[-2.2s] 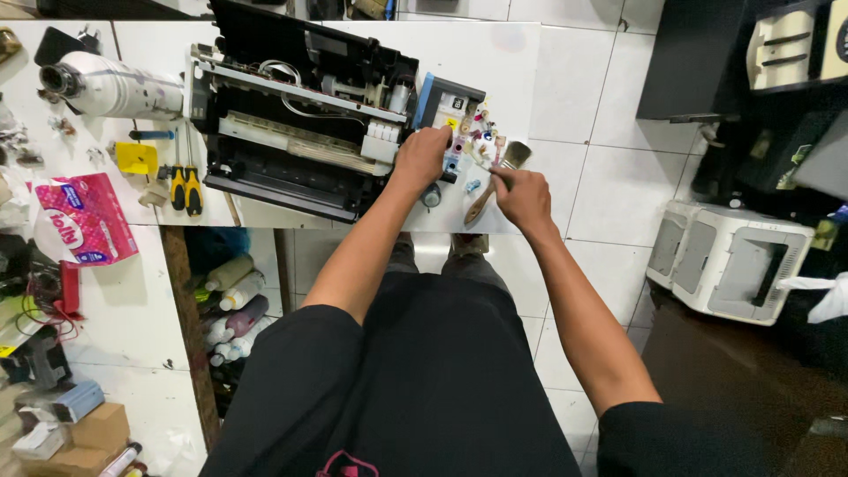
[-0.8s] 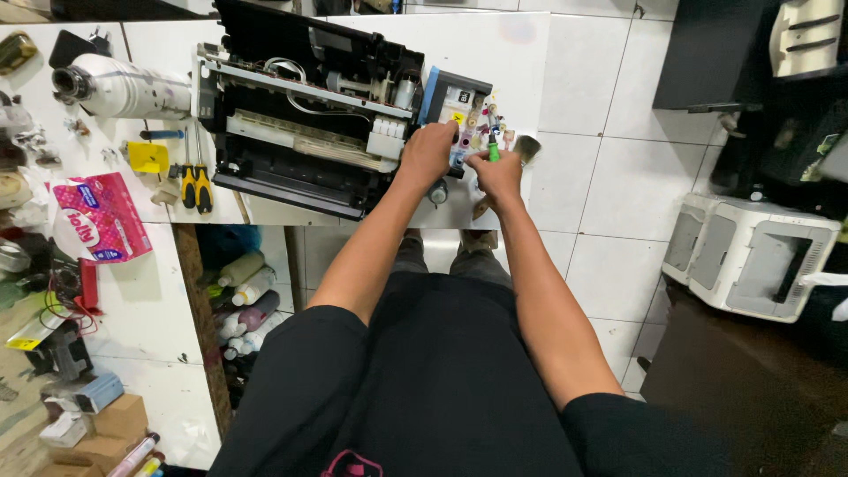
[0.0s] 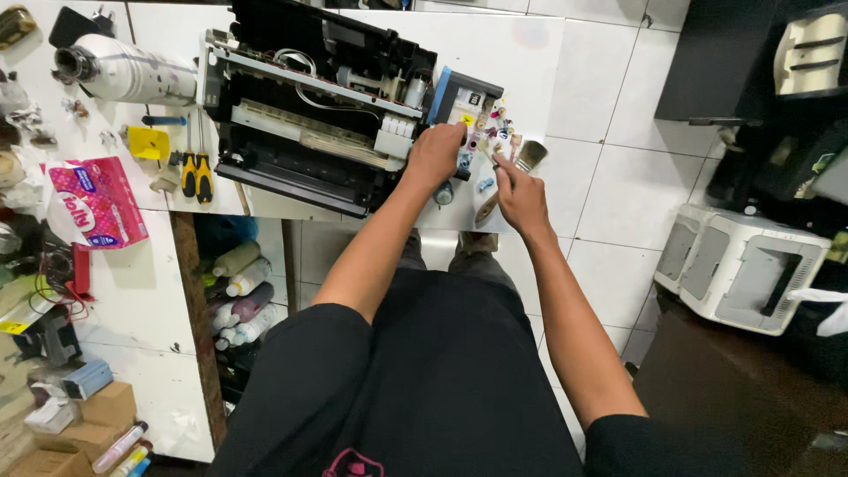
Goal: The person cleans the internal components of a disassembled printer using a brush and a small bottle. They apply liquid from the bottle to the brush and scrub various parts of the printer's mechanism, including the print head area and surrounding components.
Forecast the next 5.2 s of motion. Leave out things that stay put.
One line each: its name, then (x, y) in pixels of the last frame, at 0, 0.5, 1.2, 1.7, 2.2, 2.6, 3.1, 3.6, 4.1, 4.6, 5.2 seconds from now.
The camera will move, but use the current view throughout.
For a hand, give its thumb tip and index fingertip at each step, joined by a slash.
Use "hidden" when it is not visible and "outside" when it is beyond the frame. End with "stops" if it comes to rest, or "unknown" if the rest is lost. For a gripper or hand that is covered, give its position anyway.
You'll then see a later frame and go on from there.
green-handled screwdriver: (496, 159) (478, 170) (482, 167) (473, 179) (481, 176) (495, 173) (481, 176) (482, 180) (491, 185) stops
right hand: (502, 169)/(493, 157) (476, 176)/(471, 169) (482, 170)/(477, 164) (473, 183)/(470, 185) (482, 182)/(475, 180) (498, 181)/(491, 173) (480, 181)/(473, 179) (487, 187)/(479, 183) (495, 195)/(490, 188) (488, 186)/(481, 180) (488, 189)/(484, 183)

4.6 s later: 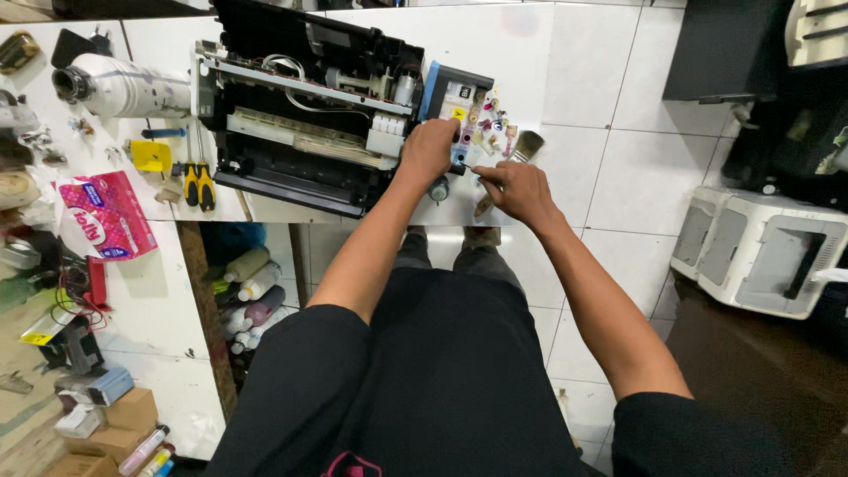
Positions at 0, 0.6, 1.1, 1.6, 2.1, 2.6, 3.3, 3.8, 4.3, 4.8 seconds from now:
green-handled screwdriver: (480, 174) (484, 176) (477, 174) (482, 175) (486, 155) (482, 146) (484, 151) (476, 147) (498, 145) (470, 153)
right hand: (483, 179)/(476, 173) (483, 182)/(479, 176) (480, 179)/(472, 172) (488, 180)/(479, 174) (469, 161)/(475, 163) (464, 166)/(470, 165) (462, 161)/(474, 168) (467, 164)/(474, 162) (478, 152)/(483, 157) (465, 161)/(461, 155)

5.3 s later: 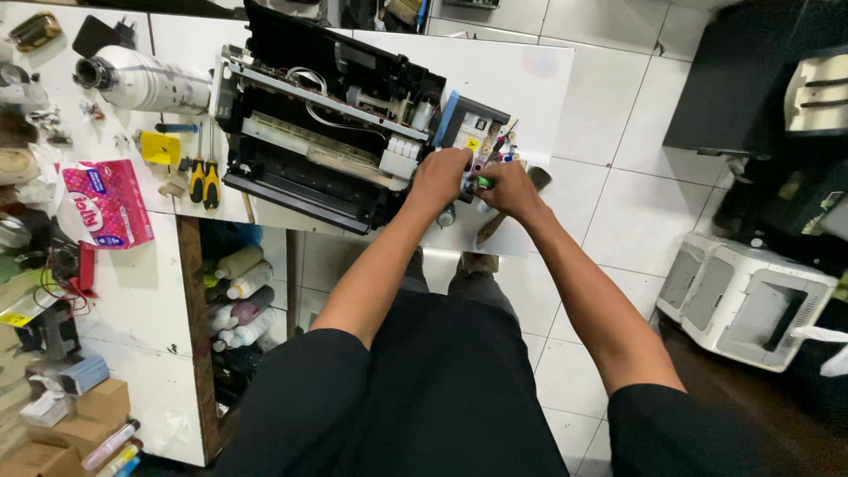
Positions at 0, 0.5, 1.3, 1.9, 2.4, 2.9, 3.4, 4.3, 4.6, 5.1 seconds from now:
green-handled screwdriver: (481, 180) (473, 185) (504, 176) (499, 190) (519, 187) (513, 136) (513, 145) (520, 183) (528, 179) (510, 165)
left hand: (454, 170)/(464, 168) (456, 172)/(464, 171) (462, 170)/(470, 167) (455, 171)/(468, 166) (454, 173)/(468, 166) (454, 170)/(468, 164) (455, 168)/(469, 166) (495, 181)/(497, 162) (503, 161)/(483, 116) (502, 124)/(505, 106)
right hand: (475, 192)/(470, 177) (482, 196)/(474, 197) (489, 167)/(488, 162) (493, 190)/(494, 190) (509, 190)/(513, 176) (500, 142)/(506, 139) (493, 151)/(506, 154) (509, 171)/(520, 187) (512, 175)/(525, 183) (515, 182)/(497, 180)

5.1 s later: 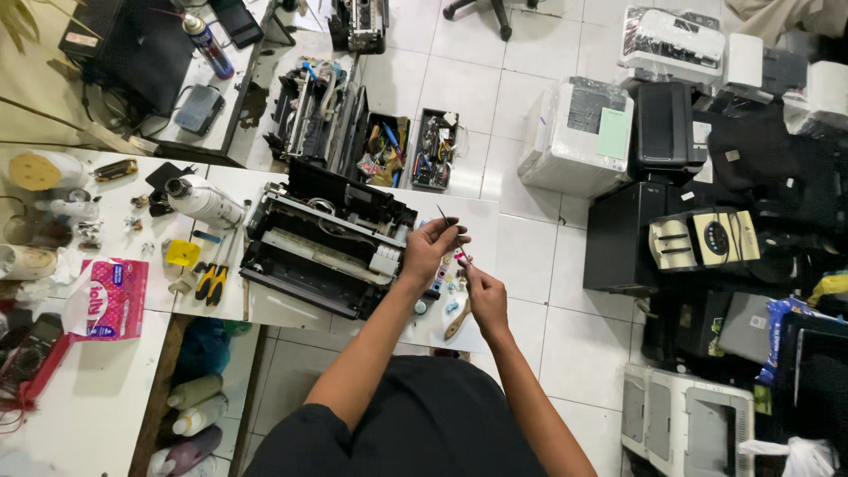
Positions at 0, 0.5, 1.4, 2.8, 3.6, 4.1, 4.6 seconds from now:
green-handled screwdriver: (464, 254) (469, 271) (481, 284) (459, 293) stops
left hand: (457, 228)/(458, 219) (469, 253)/(472, 244) (471, 271)/(464, 264) (422, 290)/(431, 265) stops
right hand: (468, 264)/(456, 266) (479, 273)/(467, 274) (484, 282)/(481, 278) (457, 296)/(454, 291) (451, 297)/(453, 297) stops

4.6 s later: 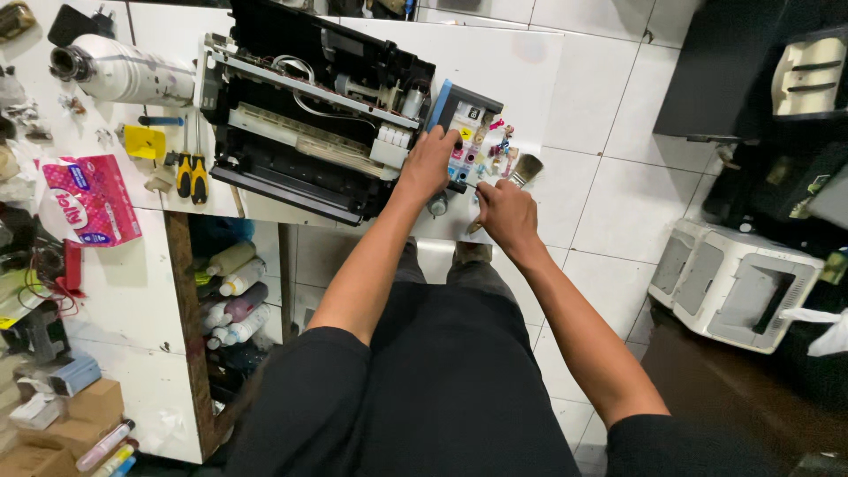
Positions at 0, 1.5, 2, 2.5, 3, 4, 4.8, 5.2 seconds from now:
green-handled screwdriver: (481, 189) (478, 191) (527, 201) (508, 179) (499, 181) (482, 173) (490, 181) (500, 176)
right hand: (478, 195)/(480, 193) (477, 192)/(476, 197) (516, 198)/(517, 191) (497, 185)/(504, 178) (488, 183)/(494, 184) (467, 176)/(471, 174) (478, 185)/(482, 183) (488, 178)/(495, 172)

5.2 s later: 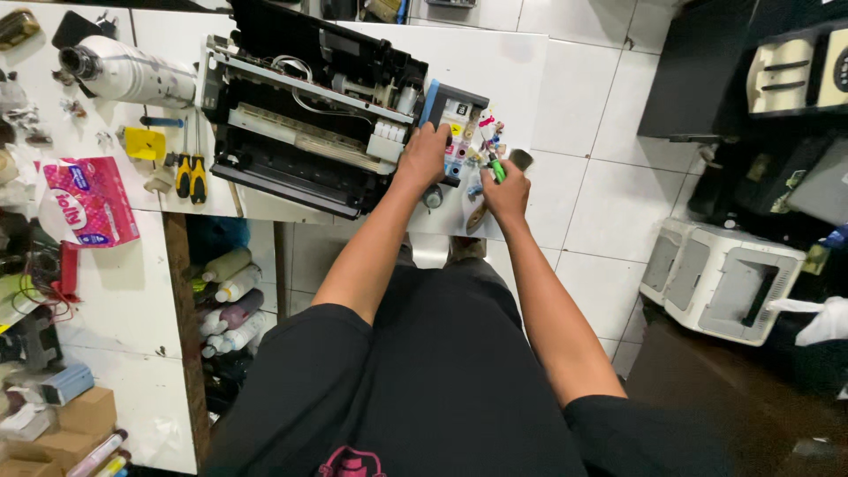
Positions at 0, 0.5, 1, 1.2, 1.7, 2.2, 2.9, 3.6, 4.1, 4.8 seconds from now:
green-handled screwdriver: (496, 167) (484, 194) (473, 198) stops
right hand: (484, 169)/(490, 164) (473, 198)/(486, 186) (489, 127)/(494, 122) (495, 126)/(496, 121) (483, 151)/(482, 143) (465, 155)/(464, 147) (461, 156)/(465, 151) (462, 146)/(463, 146) (459, 155)/(464, 146) (466, 169)/(467, 158)

